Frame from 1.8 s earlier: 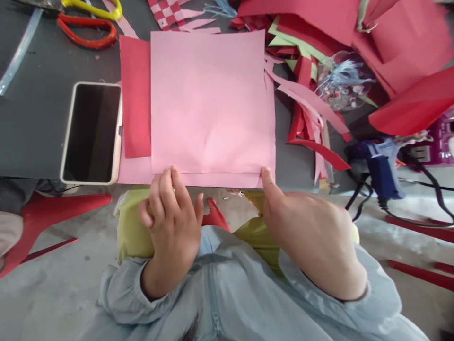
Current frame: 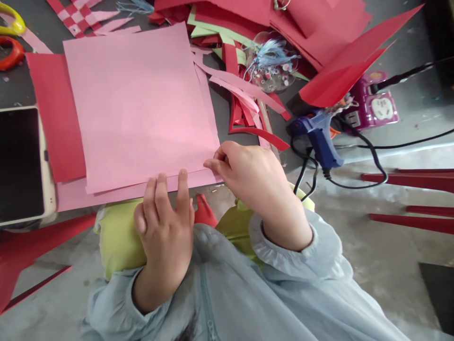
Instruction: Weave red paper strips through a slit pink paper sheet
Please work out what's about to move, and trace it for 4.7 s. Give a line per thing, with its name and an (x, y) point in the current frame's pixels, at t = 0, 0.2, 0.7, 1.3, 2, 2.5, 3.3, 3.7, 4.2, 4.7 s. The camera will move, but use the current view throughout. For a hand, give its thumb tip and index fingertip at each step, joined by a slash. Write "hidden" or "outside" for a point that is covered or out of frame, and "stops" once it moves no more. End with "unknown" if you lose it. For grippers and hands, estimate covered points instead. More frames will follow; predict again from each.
pink paper sheet with folded edge: (138, 106) (137, 106) (143, 119) (174, 237) outside (170, 223) (162, 196) (179, 197) (177, 200) (187, 219)
left hand: (191, 201)/(185, 172) (188, 200)/(191, 172) (173, 196)/(163, 166) (235, 274)/(232, 247) unknown
right hand: (211, 160)/(220, 167) (210, 161)/(219, 160) (205, 204)/(202, 206) (259, 240)/(252, 244) unknown

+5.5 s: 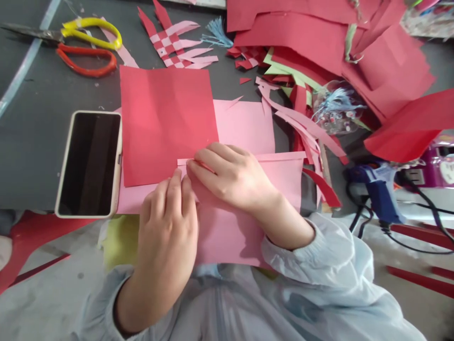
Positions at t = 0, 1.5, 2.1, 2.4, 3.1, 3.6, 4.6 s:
pink paper sheet with folded edge: (233, 218) (232, 204) (239, 188) (237, 186) (233, 194) stops
left hand: (190, 207)/(197, 177) (196, 203)/(192, 179) (193, 198)/(195, 177) (191, 197)/(194, 177) (192, 198)/(195, 175) (194, 198)/(198, 174) (201, 195)/(201, 171)
right hand: (203, 163)/(202, 179) (197, 167)/(200, 180) (205, 182)/(191, 162) (218, 185)/(201, 161) (231, 182)/(216, 165) (222, 164)/(210, 166) (223, 162)/(216, 173)

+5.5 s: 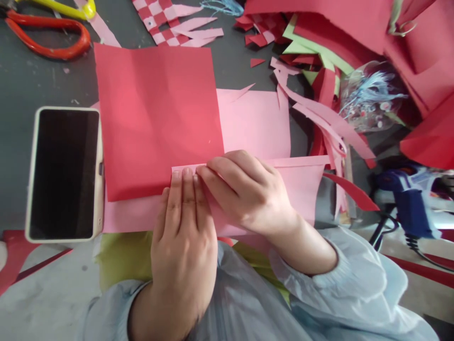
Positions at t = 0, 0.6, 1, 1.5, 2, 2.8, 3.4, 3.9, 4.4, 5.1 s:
pink paper sheet with folded edge: (243, 208) (243, 209) (243, 208) (244, 207) (244, 205) (243, 198) stops
left hand: (197, 214)/(197, 182) (197, 214)/(198, 180) (195, 215)/(196, 177) (195, 212)/(177, 170) (200, 211)/(194, 175) (194, 200)/(198, 163) (193, 203)/(213, 162) (193, 206)/(210, 165) (192, 206)/(212, 165) (194, 205)/(236, 162)
right hand: (210, 176)/(208, 186) (210, 175)/(210, 187) (211, 175)/(209, 185) (215, 174)/(206, 181) (212, 176)/(208, 186) (218, 192)/(208, 166) (235, 198)/(226, 165) (235, 197)/(229, 164) (228, 194)/(218, 164) (255, 189)/(259, 161)

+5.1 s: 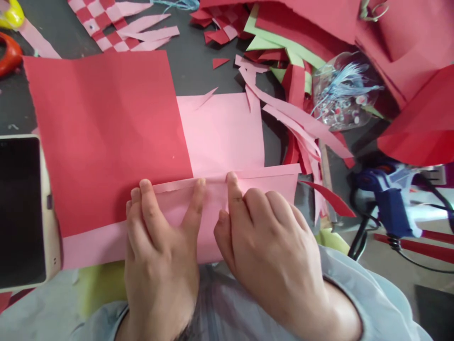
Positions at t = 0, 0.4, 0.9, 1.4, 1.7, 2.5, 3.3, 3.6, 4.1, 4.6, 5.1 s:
pink paper sheet with folded edge: (214, 216) (215, 214) (208, 218) (199, 227) (191, 227) (186, 226) (194, 228) (190, 227) (190, 226) (191, 226) (186, 235)
long bent red paper strip: (326, 193) (326, 193) (326, 193) (288, 174) (287, 174) (282, 186) stops
left hand: (169, 225)/(203, 182) (167, 225)/(204, 181) (164, 232)/(185, 188) (152, 241)/(165, 203) (156, 236)/(167, 200) (155, 243)/(153, 207) (152, 260)/(150, 234) (147, 262)/(149, 237) (145, 259)/(145, 242) (147, 257)/(144, 243) (139, 251)/(144, 238)
right hand: (227, 208)/(231, 174) (231, 208)/(238, 174) (252, 205)/(262, 171) (243, 213)/(255, 185) (239, 215)/(248, 183) (187, 229)/(198, 193) (164, 235)/(162, 197) (162, 233)/(155, 199) (165, 233)/(149, 200) (165, 233)/(143, 209) (195, 202)/(197, 194)

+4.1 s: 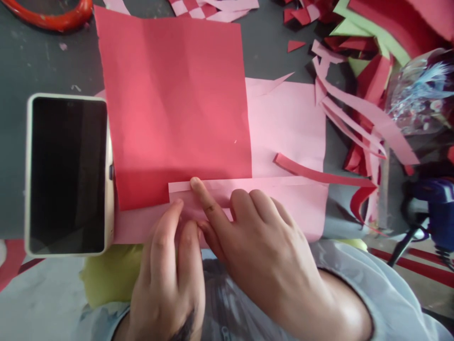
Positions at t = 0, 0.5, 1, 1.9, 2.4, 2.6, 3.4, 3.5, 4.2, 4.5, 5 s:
pink paper sheet with folded edge: (245, 210) (246, 210) (240, 219) (260, 219) (267, 207) (276, 220) (252, 210) (249, 210) (268, 240) (260, 217) hidden
left hand: (190, 239)/(195, 222) (192, 237)/(193, 223) (184, 230)/(193, 217) (244, 237)/(227, 194) unknown
right hand: (213, 215)/(196, 180) (214, 215)/(189, 188) (254, 186)/(249, 179) (330, 170)/(306, 170) unknown

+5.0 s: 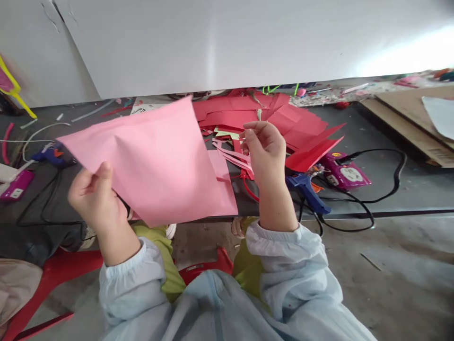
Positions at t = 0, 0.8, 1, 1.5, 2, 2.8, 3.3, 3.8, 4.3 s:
pink paper sheet with folded edge: (152, 159) (176, 133) (186, 162) (181, 165) (182, 167) (180, 166) (180, 169) (181, 174) (180, 175)
left hand: (115, 163)/(108, 165) (176, 167)/(187, 166) (180, 183)/(193, 184) (160, 204)/(164, 192) (177, 215)/(175, 219) (182, 206)/(176, 213) (176, 213)/(171, 222) (168, 217)/(166, 223) (167, 218)/(165, 225)
right hand: (243, 130)/(245, 130) (236, 143)/(227, 147) (248, 148)/(238, 153) (248, 160)/(240, 164) (244, 163)/(236, 169) (235, 166)/(229, 167) (229, 161)/(235, 171) (227, 166)/(234, 170) (225, 168)/(232, 173)

